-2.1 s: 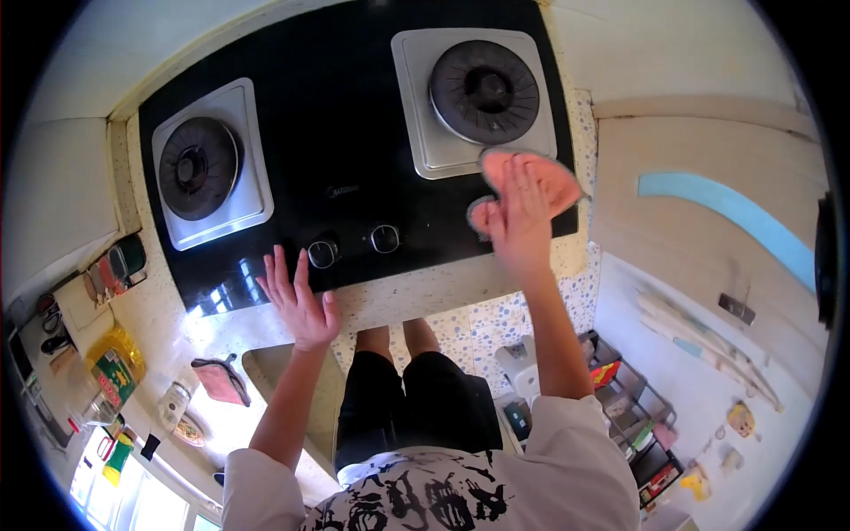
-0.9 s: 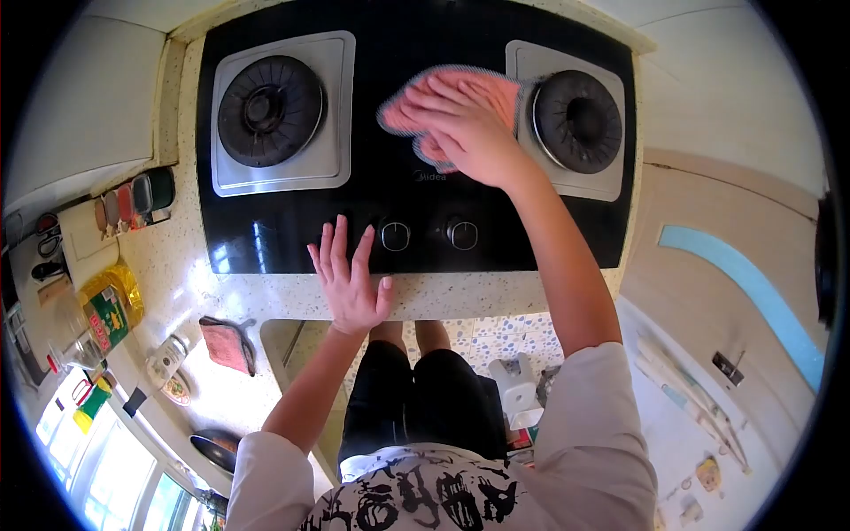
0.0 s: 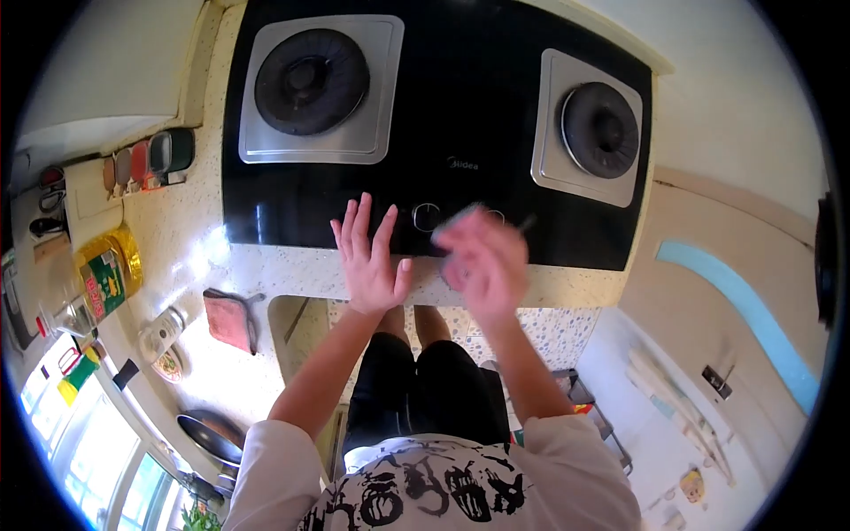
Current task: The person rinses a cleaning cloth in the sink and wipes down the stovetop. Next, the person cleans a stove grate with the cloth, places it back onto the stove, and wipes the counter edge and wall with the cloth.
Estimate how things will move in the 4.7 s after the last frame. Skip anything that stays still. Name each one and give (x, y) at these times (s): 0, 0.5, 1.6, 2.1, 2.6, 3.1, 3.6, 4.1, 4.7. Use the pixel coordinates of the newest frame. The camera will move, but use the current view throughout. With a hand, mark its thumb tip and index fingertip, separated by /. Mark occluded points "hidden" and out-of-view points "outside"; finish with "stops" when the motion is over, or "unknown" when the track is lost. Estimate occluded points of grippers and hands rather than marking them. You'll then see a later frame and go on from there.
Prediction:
pink cleaning cloth with grey trim: (475, 243) (461, 185) (247, 238) (306, 265) (228, 314) (256, 392) (245, 400) (255, 420) (260, 424)
dusky pink cleaning cloth with grey trim: (230, 320) (230, 320) (227, 314) (225, 316) (224, 390) (224, 419) (246, 409) (257, 438) (263, 442)
left hand: (410, 255)/(389, 207) (392, 260)/(368, 212) (240, 324)/(211, 311) (233, 330)/(209, 320) (227, 404)/(216, 400) (226, 432)/(216, 430) (257, 425)/(241, 418) (272, 453)/(251, 449) (379, 501)/(372, 500)
right hand: (463, 252)/(461, 227) (452, 240)/(451, 186) (229, 278)/(207, 258) (297, 283)/(272, 272) (228, 342)/(203, 332) (259, 423)/(246, 416) (267, 423)/(245, 412) (278, 438)/(257, 432) (331, 485)/(331, 481)

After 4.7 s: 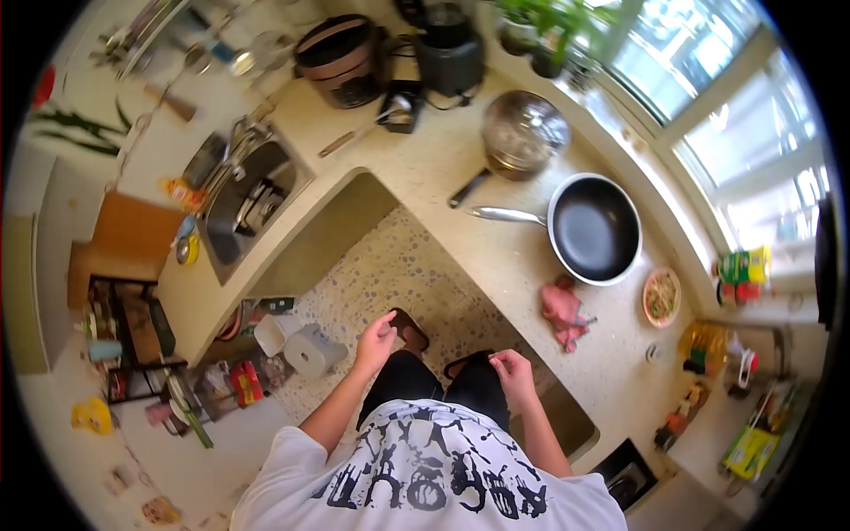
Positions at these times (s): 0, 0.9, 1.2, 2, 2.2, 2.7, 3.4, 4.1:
black square stove grate: (260, 207) (260, 207) (260, 207) (257, 208) (255, 207) (216, 211) (289, 242) (470, 294)
left hand: (394, 330)/(394, 313) (250, 298)/(250, 287) (232, 259)/(226, 252) (238, 230)/(237, 227) (234, 224)/(233, 224) (196, 212)/(195, 213) (252, 230)/(265, 225) (451, 282)/(457, 281)
right hand: (492, 360)/(493, 360) (296, 257)/(302, 256) (266, 218)/(268, 212) (265, 215)/(268, 217) (261, 215)/(263, 215) (222, 200)/(226, 200) (312, 243)/(318, 248) (536, 344)/(553, 349)

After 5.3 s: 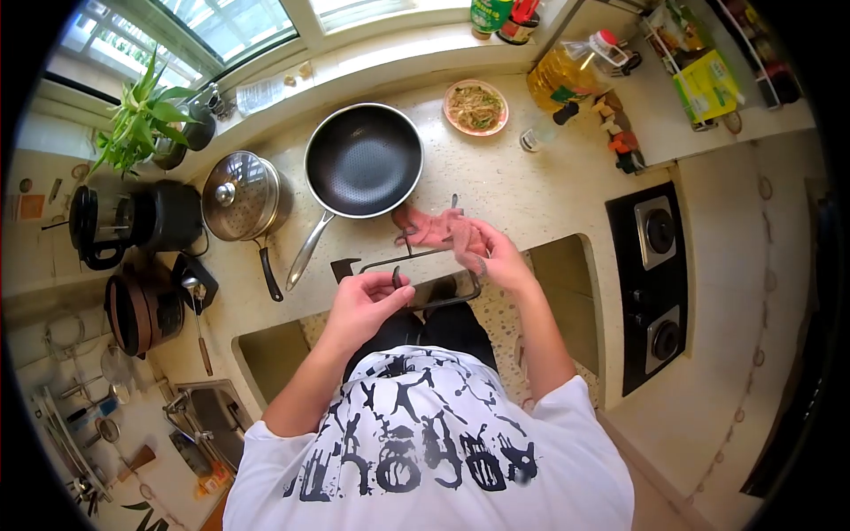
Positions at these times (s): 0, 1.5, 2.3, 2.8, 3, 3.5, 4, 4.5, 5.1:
dusky pink cleaning cloth with grey trim: (466, 244) (504, 260) (494, 274) (493, 289) (501, 289) (582, 284) (510, 297) (505, 294) (505, 302)
black square stove grate: (412, 277) (469, 271) (460, 267) (449, 271) (451, 273) (472, 290) (449, 270) (494, 285) (484, 276)
left hand: (409, 289)/(409, 283) (437, 272)/(439, 271) (463, 272)/(461, 271) (450, 279)/(447, 279) (451, 283)/(447, 280) (438, 285)/(441, 282) (386, 248)/(405, 254) (493, 282)/(479, 238) (479, 281)/(478, 250)
right hand: (461, 253)/(460, 232) (506, 277)/(503, 264) (481, 300)/(481, 295) (492, 300)/(495, 287) (506, 297)/(508, 285) (587, 285)/(581, 281) (507, 296)/(514, 283) (506, 305)/(506, 298) (503, 311)/(505, 300)

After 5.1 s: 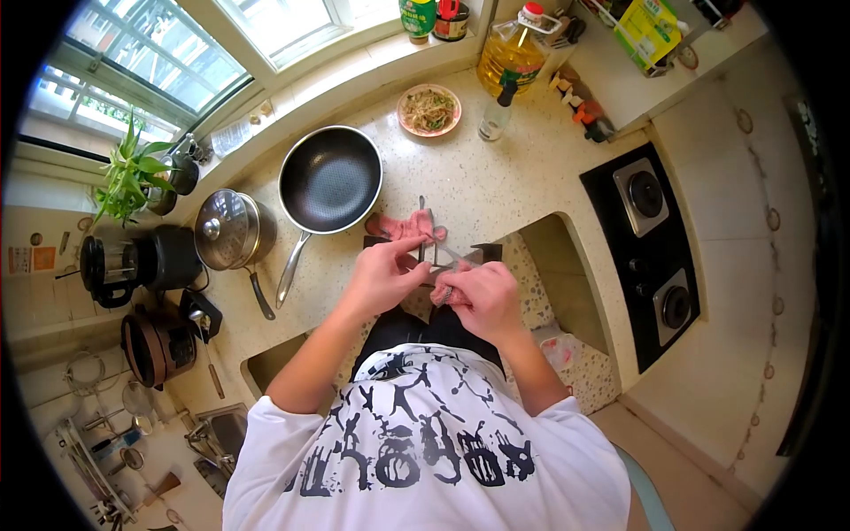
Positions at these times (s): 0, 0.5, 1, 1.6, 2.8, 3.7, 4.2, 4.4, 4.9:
dusky pink cleaning cloth with grey trim: (453, 284) (466, 280) (508, 272) (480, 253) (485, 277) (447, 285) (478, 282) (489, 273) (528, 258)
black square stove grate: (430, 263) (417, 265) (419, 265) (417, 269) (410, 263) (436, 267) stops
left hand: (424, 267)/(422, 239) (394, 266)/(399, 238) (367, 261)/(379, 234) (387, 270)/(395, 240) (345, 256)/(365, 233) (444, 254)/(436, 240) (427, 248)/(428, 237) (415, 244)/(419, 233) (384, 241)/(399, 233)
right hand: (451, 293)/(447, 281) (480, 290)/(478, 273) (517, 271)/(529, 260) (474, 250)/(486, 220) (465, 289)/(476, 251) (446, 285)/(446, 277) (465, 286)/(475, 264) (475, 286)/(493, 262) (539, 259)/(546, 246)

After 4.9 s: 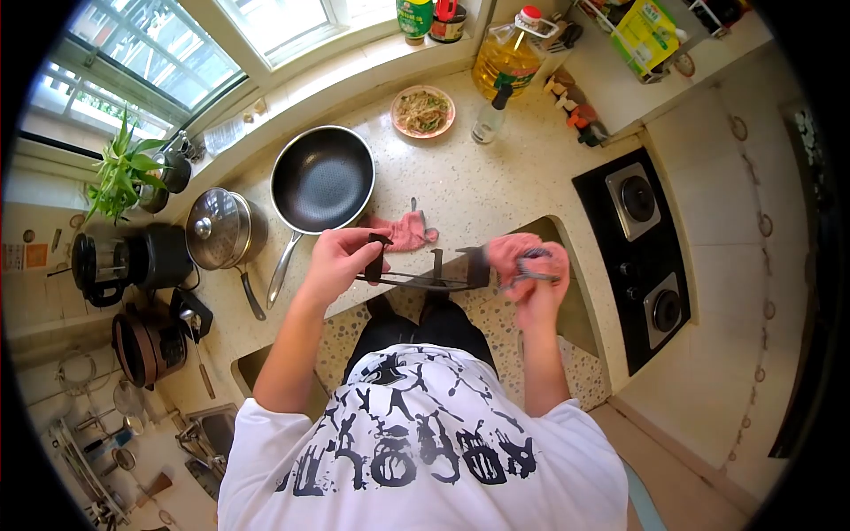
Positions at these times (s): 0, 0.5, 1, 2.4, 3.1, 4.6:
dusky pink cleaning cloth with grey trim: (521, 263) (467, 272) (457, 270) (453, 276) (477, 277) (457, 260)
left hand: (377, 243)/(391, 236) (383, 254)/(397, 241) (379, 262)/(394, 245) (445, 253)/(431, 242) (413, 239)/(418, 234) (390, 256)/(400, 243)
right hand: (531, 263)/(538, 250) (465, 263)/(471, 241) (464, 254)/(459, 239) (447, 290)/(448, 283) (477, 287)/(489, 278) (473, 237)/(467, 225)

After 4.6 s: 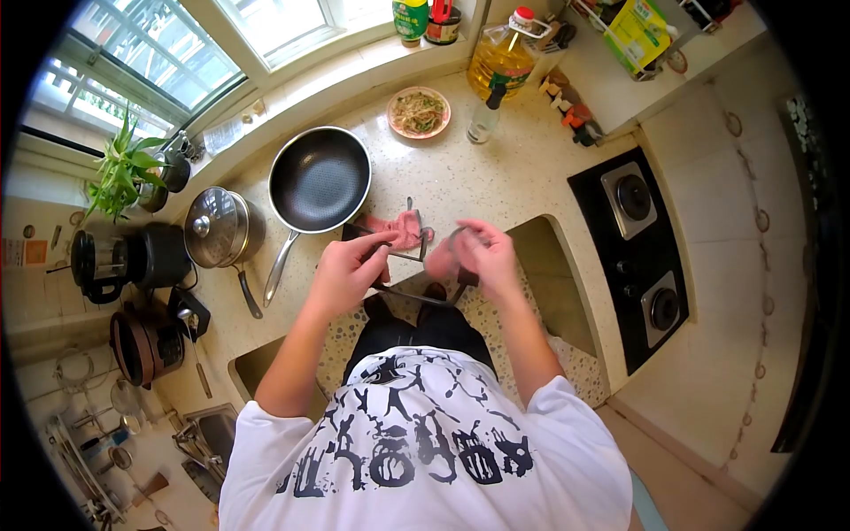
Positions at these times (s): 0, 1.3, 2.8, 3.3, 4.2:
dusky pink cleaning cloth with grey trim: (452, 255) (403, 234) (467, 155) (481, 201) (460, 239)
black square stove grate: (409, 269) (437, 218) (431, 227) (415, 209) (383, 208)
left hand: (385, 250)/(394, 237) (373, 223)/(395, 220) (364, 234)/(385, 236) (354, 229)/(376, 225) (332, 235)/(352, 228)
right hand: (467, 232)/(461, 221) (399, 264)/(378, 237) (477, 170)/(456, 147) (489, 230)/(480, 203) (483, 237)/(487, 205)

